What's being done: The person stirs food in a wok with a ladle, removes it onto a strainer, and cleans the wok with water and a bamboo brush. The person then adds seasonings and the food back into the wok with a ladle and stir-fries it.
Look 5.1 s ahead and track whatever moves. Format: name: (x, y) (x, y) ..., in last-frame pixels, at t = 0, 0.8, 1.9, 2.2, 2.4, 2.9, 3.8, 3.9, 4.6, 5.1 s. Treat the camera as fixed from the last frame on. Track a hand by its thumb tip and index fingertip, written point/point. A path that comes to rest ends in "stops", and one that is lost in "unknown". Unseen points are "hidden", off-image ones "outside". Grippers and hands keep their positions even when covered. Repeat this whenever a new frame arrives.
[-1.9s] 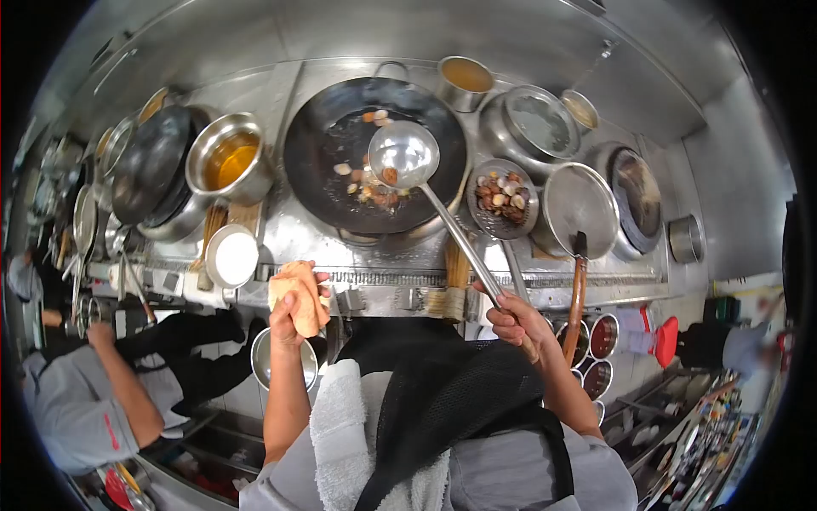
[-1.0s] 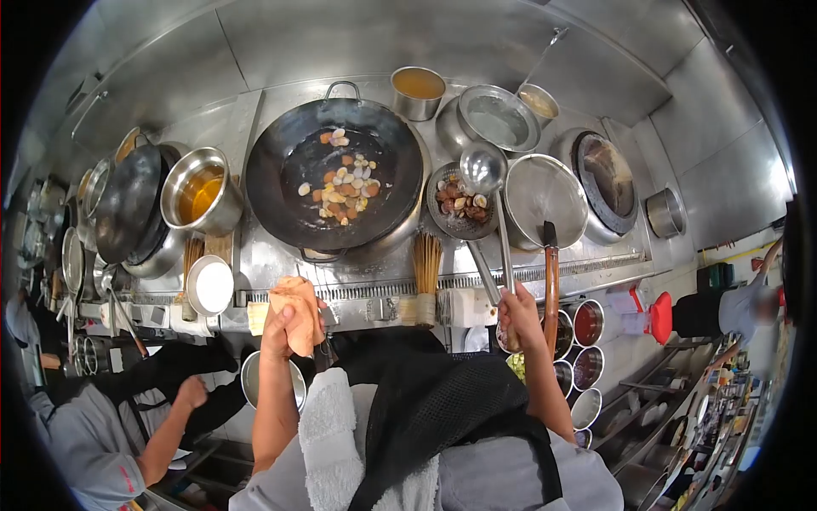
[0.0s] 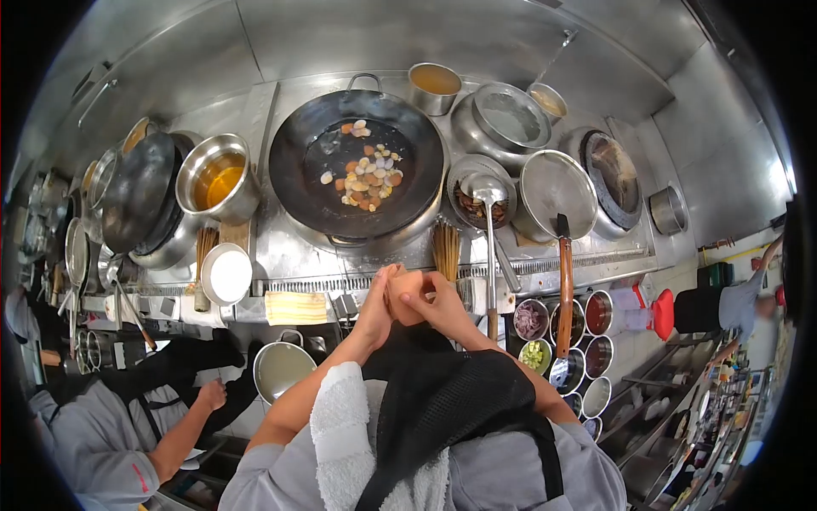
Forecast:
long steel ladle: (490, 222) (490, 222) (425, 151) (402, 127) (403, 133) (411, 163) (396, 181) (394, 184) (401, 198) (439, 192)
folded orange cloth: (406, 294) (420, 295) (309, 338) (318, 383) (304, 406) (332, 411) (318, 380) (318, 378) (299, 354) (312, 335)
left hand: (380, 268)/(399, 263) (413, 267)/(417, 264) (306, 322)/(316, 311) (324, 371)/(312, 371) (287, 395)/(306, 386) (319, 391)/(337, 397) (311, 362)/(325, 361) (312, 360)/(327, 359) (287, 341)/(316, 328) (299, 327)/(332, 311)
right hand: (407, 295)/(418, 272) (439, 282)/(429, 272) (473, 252)/(471, 248) (445, 202)/(444, 196) (447, 211)/(443, 205) (468, 242)/(465, 241) (450, 256)/(449, 259) (450, 253)/(447, 255) (469, 267)/(448, 269) (498, 277)/(474, 273)

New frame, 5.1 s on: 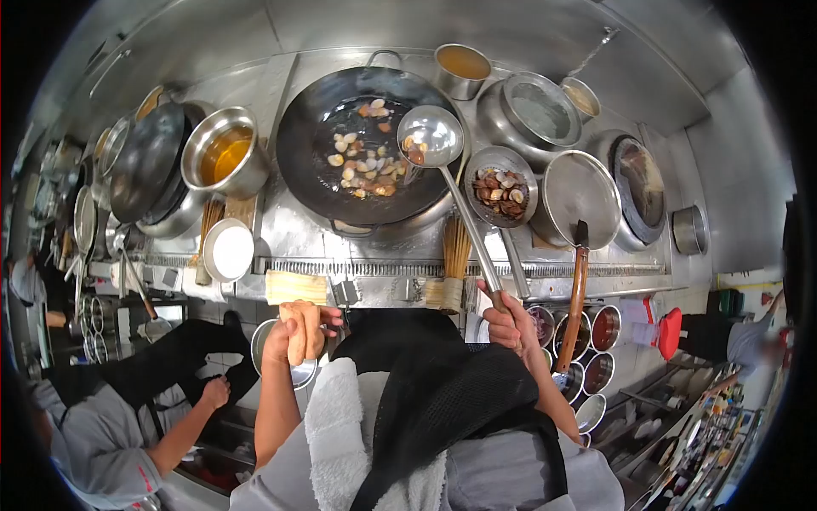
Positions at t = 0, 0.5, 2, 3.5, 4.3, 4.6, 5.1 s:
long steel ladle: (453, 187) (537, 198) (445, 168) (506, 165) (535, 158) (434, 148) (392, 156)
folded orange cloth: (303, 328) (319, 310) (307, 333) (322, 320) (312, 330) (307, 337) (294, 363)
left hand: (289, 322)/(327, 304) (306, 305)/(346, 291) (305, 328)/(326, 316) (326, 314)/(335, 299) (315, 327)/(327, 307) (309, 334)/(321, 314) (293, 357)/(299, 337)
right hand: (506, 289)/(481, 281) (537, 295)/(524, 283) (481, 277)/(478, 272) (544, 283)/(521, 272) (530, 280)/(531, 269) (483, 253)/(478, 250) (447, 238)/(442, 232)

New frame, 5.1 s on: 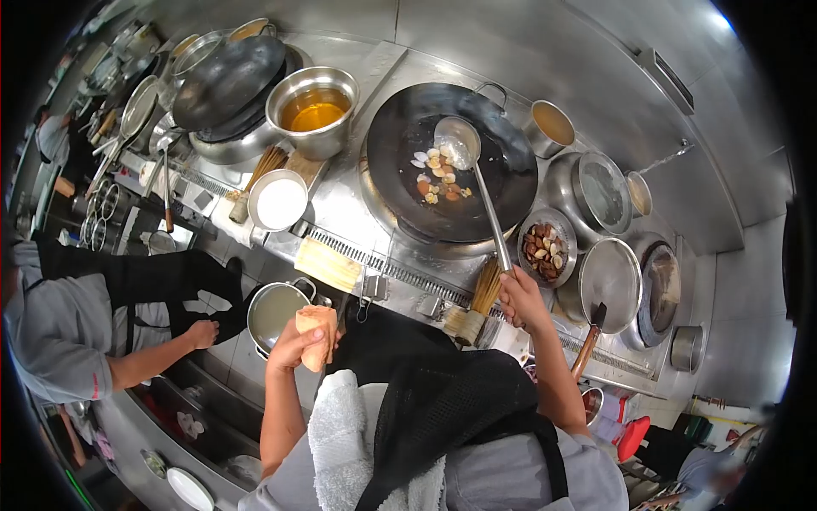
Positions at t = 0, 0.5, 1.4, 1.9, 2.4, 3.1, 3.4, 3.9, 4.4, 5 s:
long steel ladle: (483, 184) (444, 204) (571, 248) (594, 265) (509, 215) (482, 204) (464, 205) (449, 210) (487, 204) (491, 212)
folded orange cloth: (317, 335) (323, 333) (358, 314) (351, 310) (335, 312) (322, 315) (324, 317) (327, 319) (325, 318) (319, 316)
left hand: (322, 328)/(329, 312) (329, 328)/(336, 309) (365, 309)/(378, 295) (360, 305)/(371, 293) (341, 307)/(351, 292) (326, 310)/(336, 292) (326, 310)/(336, 292) (328, 314)/(340, 297) (326, 315)/(341, 299) (321, 312)/(335, 294)
right hand: (501, 275)/(498, 268) (495, 288)/(472, 285) (568, 352)/(554, 333) (554, 354)/(557, 350) (513, 331)/(513, 321) (496, 304)/(494, 299) (500, 306)/(488, 292) (496, 326)/(484, 310) (510, 331)/(514, 303) (506, 320)/(511, 298)

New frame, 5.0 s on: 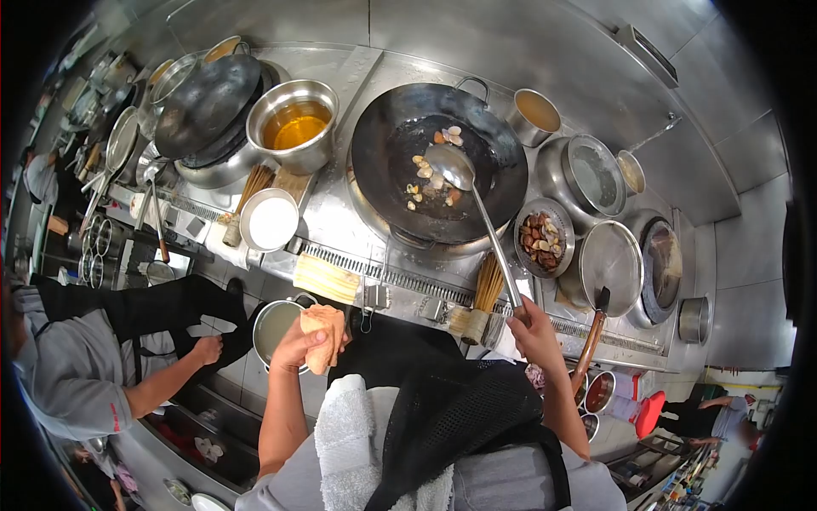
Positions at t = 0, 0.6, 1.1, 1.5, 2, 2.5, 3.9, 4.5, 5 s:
long steel ladle: (484, 211) (456, 217) (452, 221) (477, 187) (499, 161) (474, 167) (492, 214) (513, 245) (542, 232)
folded orange cloth: (322, 336) (323, 339) (326, 338) (321, 336) (301, 341) (300, 339) (354, 276) (399, 241) (416, 244)
left hand: (323, 333)/(336, 312) (324, 337)/(338, 318) (326, 334)/(337, 314) (322, 335)/(337, 314) (295, 328)/(312, 316) (292, 326)/(312, 316) (363, 267)/(366, 264) (411, 221)/(413, 229) (426, 227)/(424, 226)
right hand: (509, 318)/(512, 296) (506, 318)/(491, 304) (511, 336)/(501, 316) (513, 316)/(514, 287) (508, 253)/(509, 244) (493, 261)/(503, 235) (509, 353)/(516, 322) (483, 380)/(500, 355) (508, 374)/(524, 346)

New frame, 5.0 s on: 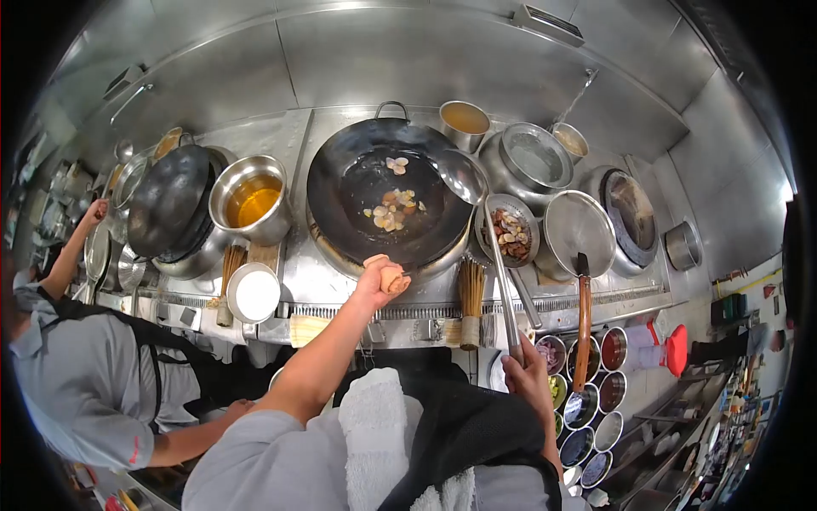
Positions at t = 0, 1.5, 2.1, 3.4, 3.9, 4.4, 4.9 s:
long steel ladle: (490, 224) (501, 230) (526, 213) (567, 178) (569, 171) (521, 206) (567, 155)
folded orange cloth: (388, 275) (438, 298) (453, 271) (401, 334) (388, 276) (403, 332) (457, 340)
large black wok: (389, 194) (435, 199) (448, 180) (401, 220) (390, 195) stops
left hand: (392, 257)/(390, 257) (443, 280)/(444, 285) (463, 257)/(458, 259) (399, 316)/(400, 319) (388, 259)/(388, 262) (408, 317)/(413, 317) (461, 326)/(466, 329)
right hand: (505, 357)/(511, 329) (538, 326)/(534, 302) (544, 323)/(542, 293) (575, 193)/(571, 194) (594, 191)/(582, 188) (569, 264)/(549, 255) (578, 240)/(581, 225)

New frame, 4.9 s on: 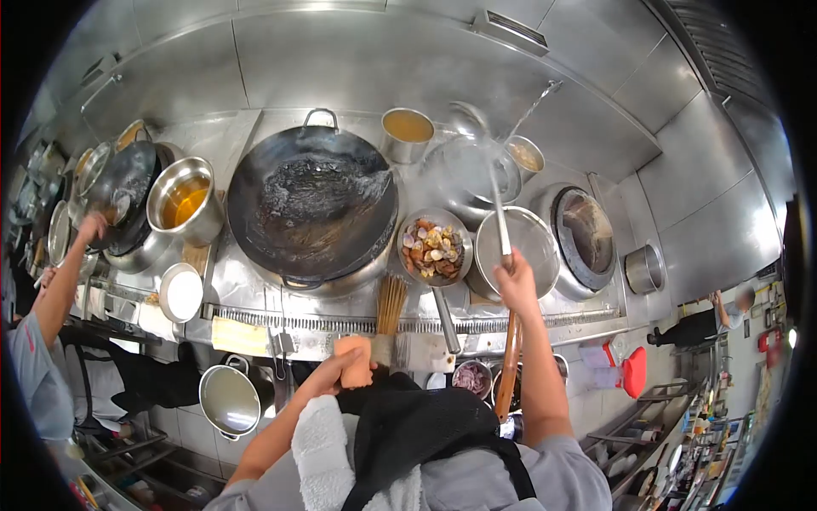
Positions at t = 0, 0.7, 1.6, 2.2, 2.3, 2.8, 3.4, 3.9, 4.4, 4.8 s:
long steel ladle: (492, 169) (505, 193) (422, 260) (480, 184) (504, 164) (484, 195) (454, 250) (483, 230) (488, 195) (480, 204)
folded orange cloth: (354, 360) (304, 379) (272, 356) (275, 375) (261, 389) (237, 410) (242, 377) (246, 376) (243, 412) (235, 396)
left hand: (356, 346)/(367, 350) (296, 367)/(317, 363) (272, 349)/(288, 337) (280, 380)/(293, 359) (267, 396)/(280, 371) (239, 411)/(246, 388) (245, 380)/(258, 359) (253, 382)/(261, 356) (252, 417)/(247, 390) (244, 402)/(246, 376)
right hand: (496, 264)/(504, 247) (520, 212)/(511, 211) (442, 331)/(427, 314) (474, 261)/(468, 253) (491, 233)/(496, 228) (501, 213)/(491, 213) (482, 308)/(473, 305) (482, 315)/(486, 314) (500, 207)/(496, 205) (504, 235)/(497, 232)

